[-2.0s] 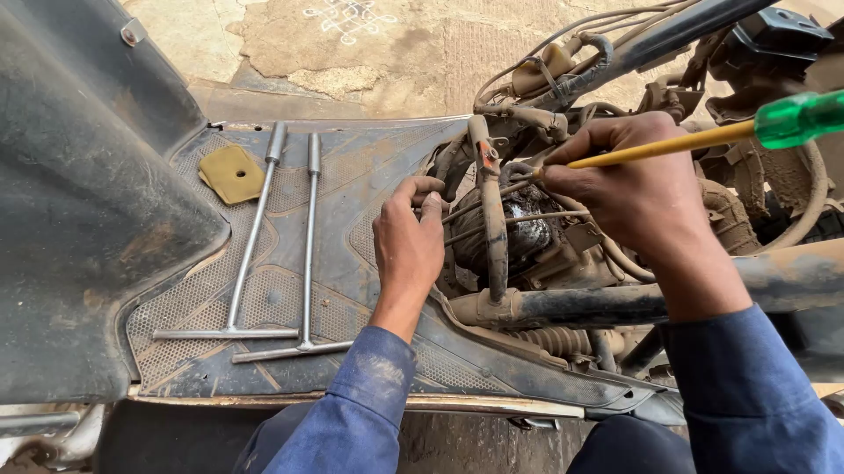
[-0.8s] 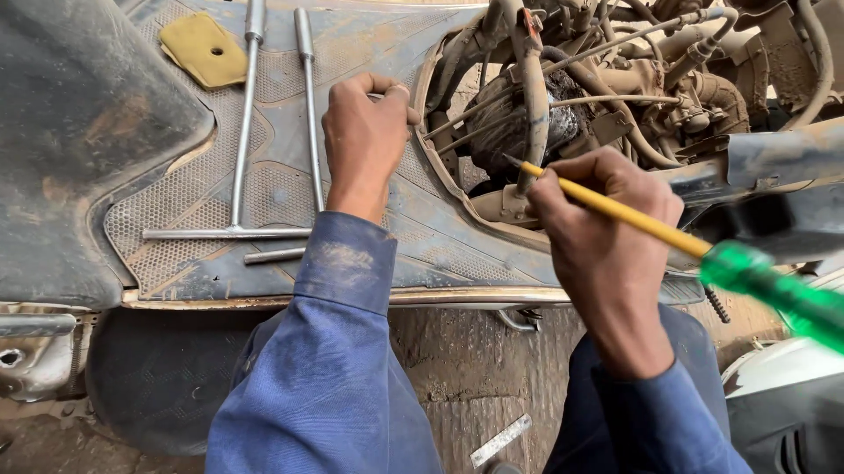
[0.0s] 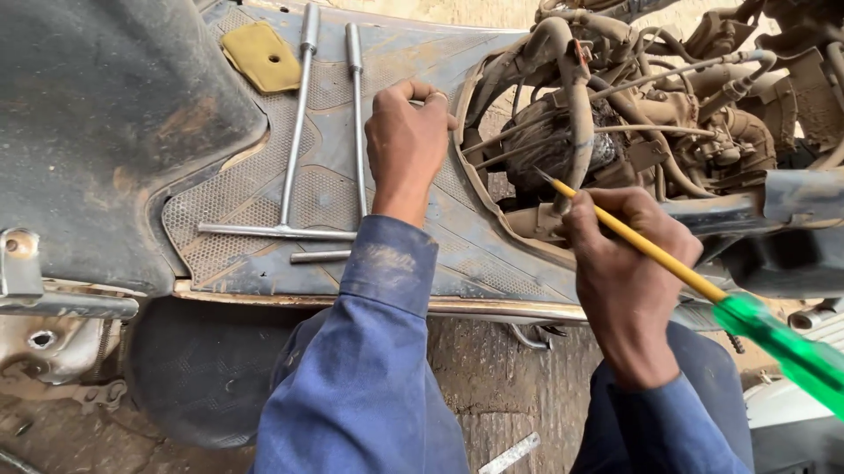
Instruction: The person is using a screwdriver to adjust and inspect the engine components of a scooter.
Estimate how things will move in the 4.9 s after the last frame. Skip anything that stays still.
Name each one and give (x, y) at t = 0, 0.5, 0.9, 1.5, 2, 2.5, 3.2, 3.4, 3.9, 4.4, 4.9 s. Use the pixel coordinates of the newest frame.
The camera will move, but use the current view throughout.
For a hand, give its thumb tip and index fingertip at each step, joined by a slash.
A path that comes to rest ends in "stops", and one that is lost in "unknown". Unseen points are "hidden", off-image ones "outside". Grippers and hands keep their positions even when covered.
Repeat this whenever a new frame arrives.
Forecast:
screwdriver with green handle and yellow shaft: (688, 276) (651, 288) (620, 339) (537, 320) (528, 324) (552, 302) (567, 355) (540, 364) (558, 353) (536, 354) (529, 353)
right hand: (576, 191)/(579, 199) (557, 197)/(563, 203) (549, 237)/(560, 230) (508, 228)/(525, 222) (499, 241)/(518, 231) (519, 213)/(529, 203) (526, 240)/(542, 241) (537, 260)/(553, 257) (549, 250)/(556, 247) (517, 275)/(524, 258) (519, 265)/(526, 246)

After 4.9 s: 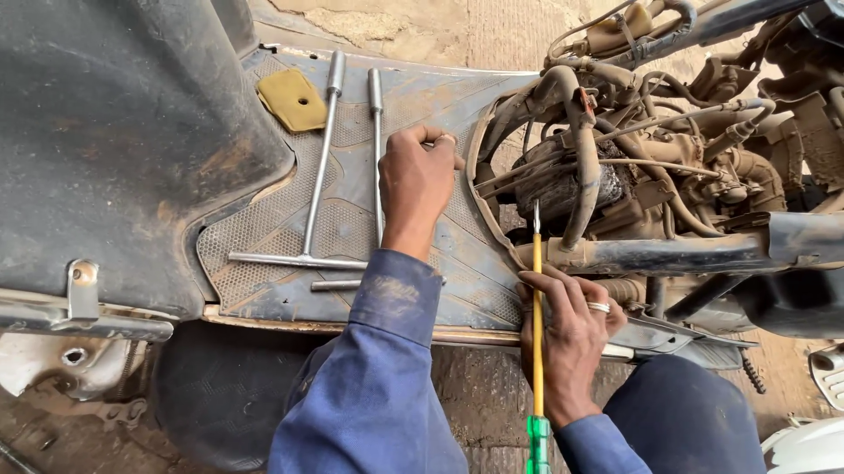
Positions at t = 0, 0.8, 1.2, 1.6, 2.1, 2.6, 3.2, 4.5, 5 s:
screwdriver with green handle and yellow shaft: (538, 375) (555, 394) (629, 377) (655, 352) (667, 337) (663, 339) (674, 340) (652, 309) (649, 314)
left hand: (447, 137)/(452, 145) (444, 140)/(451, 146) (447, 140)/(456, 151) (448, 142)/(457, 150) (442, 140)/(445, 146) (448, 137)/(453, 146) (443, 142)/(447, 149) (436, 145)/(445, 149) (431, 143)/(439, 146)
right hand: (526, 289)/(531, 271) (539, 305)/(544, 283) (574, 278)/(580, 262) (579, 268)/(579, 245) (569, 262)/(573, 245) (564, 262)/(566, 246) (572, 260)/(577, 243) (552, 240)/(562, 228) (554, 256)/(564, 244)

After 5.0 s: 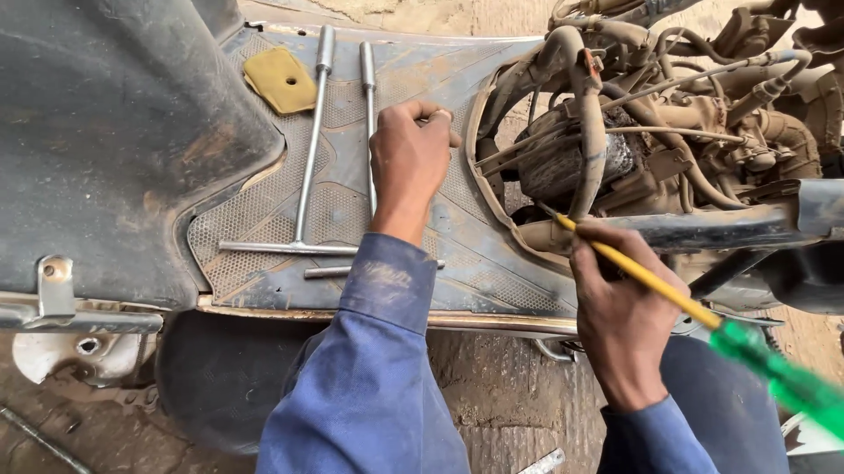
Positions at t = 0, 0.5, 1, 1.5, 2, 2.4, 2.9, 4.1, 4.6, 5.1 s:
screwdriver with green handle and yellow shaft: (686, 303) outside (822, 169) (818, 167) (791, 188) (800, 175) (740, 170) (706, 176) (763, 202) (754, 207)
left hand: (441, 116)/(451, 118) (462, 114)/(467, 116) (451, 113)/(454, 122) (447, 113)/(455, 122) (446, 109)/(452, 117) (445, 113)/(447, 114) (439, 114)/(441, 119) (441, 122)/(442, 125) stops
right hand: (578, 239)/(589, 225) (782, 167)/(805, 169) (681, 174)/(706, 164) (666, 165)/(683, 166) (661, 188)/(677, 181) (651, 181)/(671, 168) (636, 170)/(643, 157) (625, 176)/(637, 158) (637, 196)/(642, 183) (629, 196)/(637, 187)

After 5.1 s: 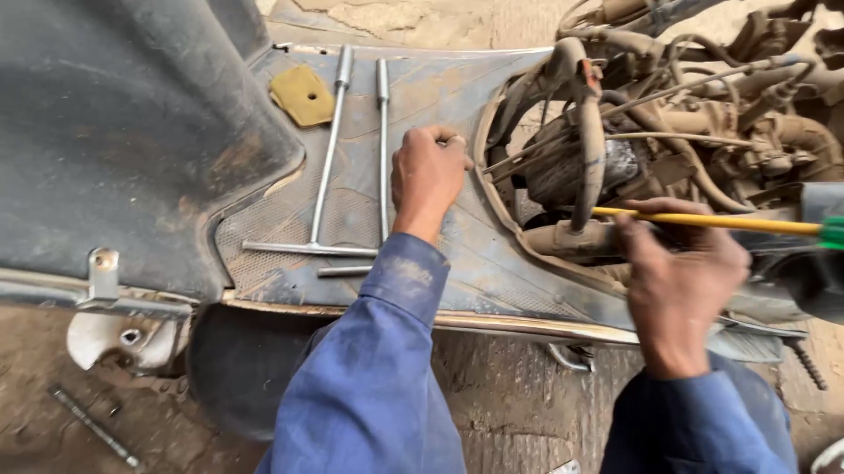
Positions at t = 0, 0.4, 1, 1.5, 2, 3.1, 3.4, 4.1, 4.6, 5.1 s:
screwdriver with green handle and yellow shaft: (765, 225) (784, 219) (803, 239) (818, 215) outside outside (783, 195) outside (805, 201) (771, 183)
right hand: (638, 213)/(646, 204) (635, 204)/(650, 197) (665, 199)/(680, 193) (689, 194)/(702, 194) (668, 185)/(689, 179) (683, 194)/(696, 185) (663, 193)/(671, 181) (681, 188)/(692, 186) (657, 190)/(669, 186) (653, 187)/(663, 175)

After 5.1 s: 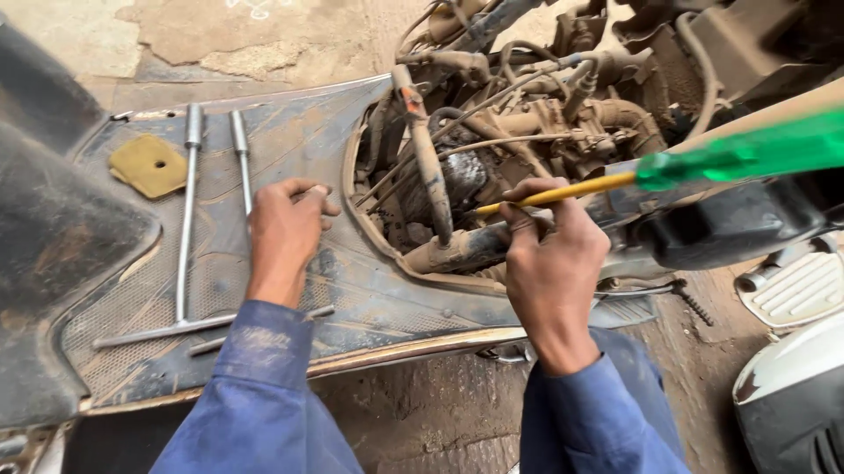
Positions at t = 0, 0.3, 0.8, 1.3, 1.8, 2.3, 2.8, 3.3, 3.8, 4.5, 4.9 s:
screwdriver with green handle and yellow shaft: (607, 183) (646, 180) (671, 190) outside outside outside outside outside outside outside outside
left hand: (323, 190)/(328, 189) (321, 191)/(329, 191) (324, 194)/(331, 198) (337, 190)/(337, 228) (437, 221)/(408, 164) (423, 222)/(408, 172) (419, 222)/(408, 176) (420, 224)/(413, 179) (424, 228)/(414, 181) stops
right hand: (511, 205)/(516, 192) (524, 194)/(534, 182) (543, 176)/(556, 172) outside (696, 56)/(705, 56) (666, 44)/(684, 45) outside/(680, 8) (674, 25)/(675, 30) (641, 64)/(642, 60) (644, 50)/(643, 50) (648, 44)/(648, 48)

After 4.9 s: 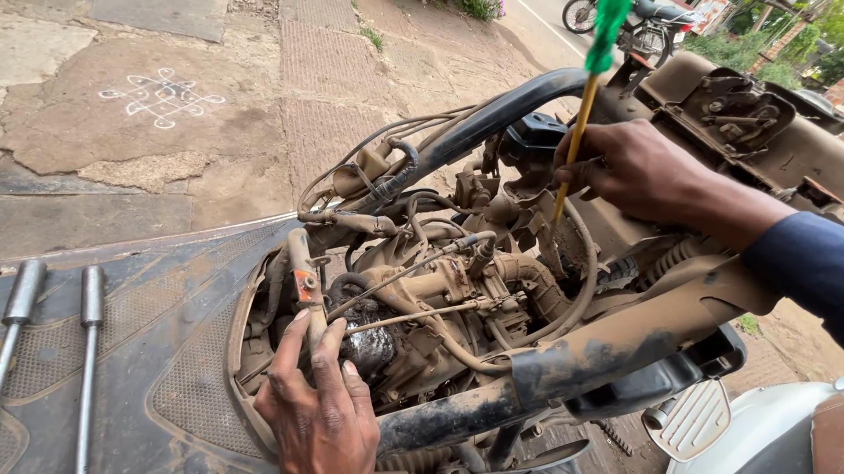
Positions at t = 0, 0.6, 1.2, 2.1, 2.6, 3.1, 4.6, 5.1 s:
screwdriver with green handle and yellow shaft: (585, 105) (590, 126) (587, 131) (571, 64) (514, 115) (471, 115) (463, 146) (439, 130)
left hand: (347, 373)/(337, 322) (347, 384)/(339, 334) (343, 390)/(324, 335) (373, 316)/(306, 267) (364, 302)/(322, 245) (331, 299)/(260, 271) (267, 155)/(256, 169) (269, 153)/(258, 164)
right hand: (561, 173)/(559, 172) (578, 164)/(559, 162) (563, 176)/(561, 177) (561, 69)/(552, 73) (462, 136)/(458, 141) (416, 143)/(414, 153) (401, 162)/(394, 175) (377, 148)/(375, 163)

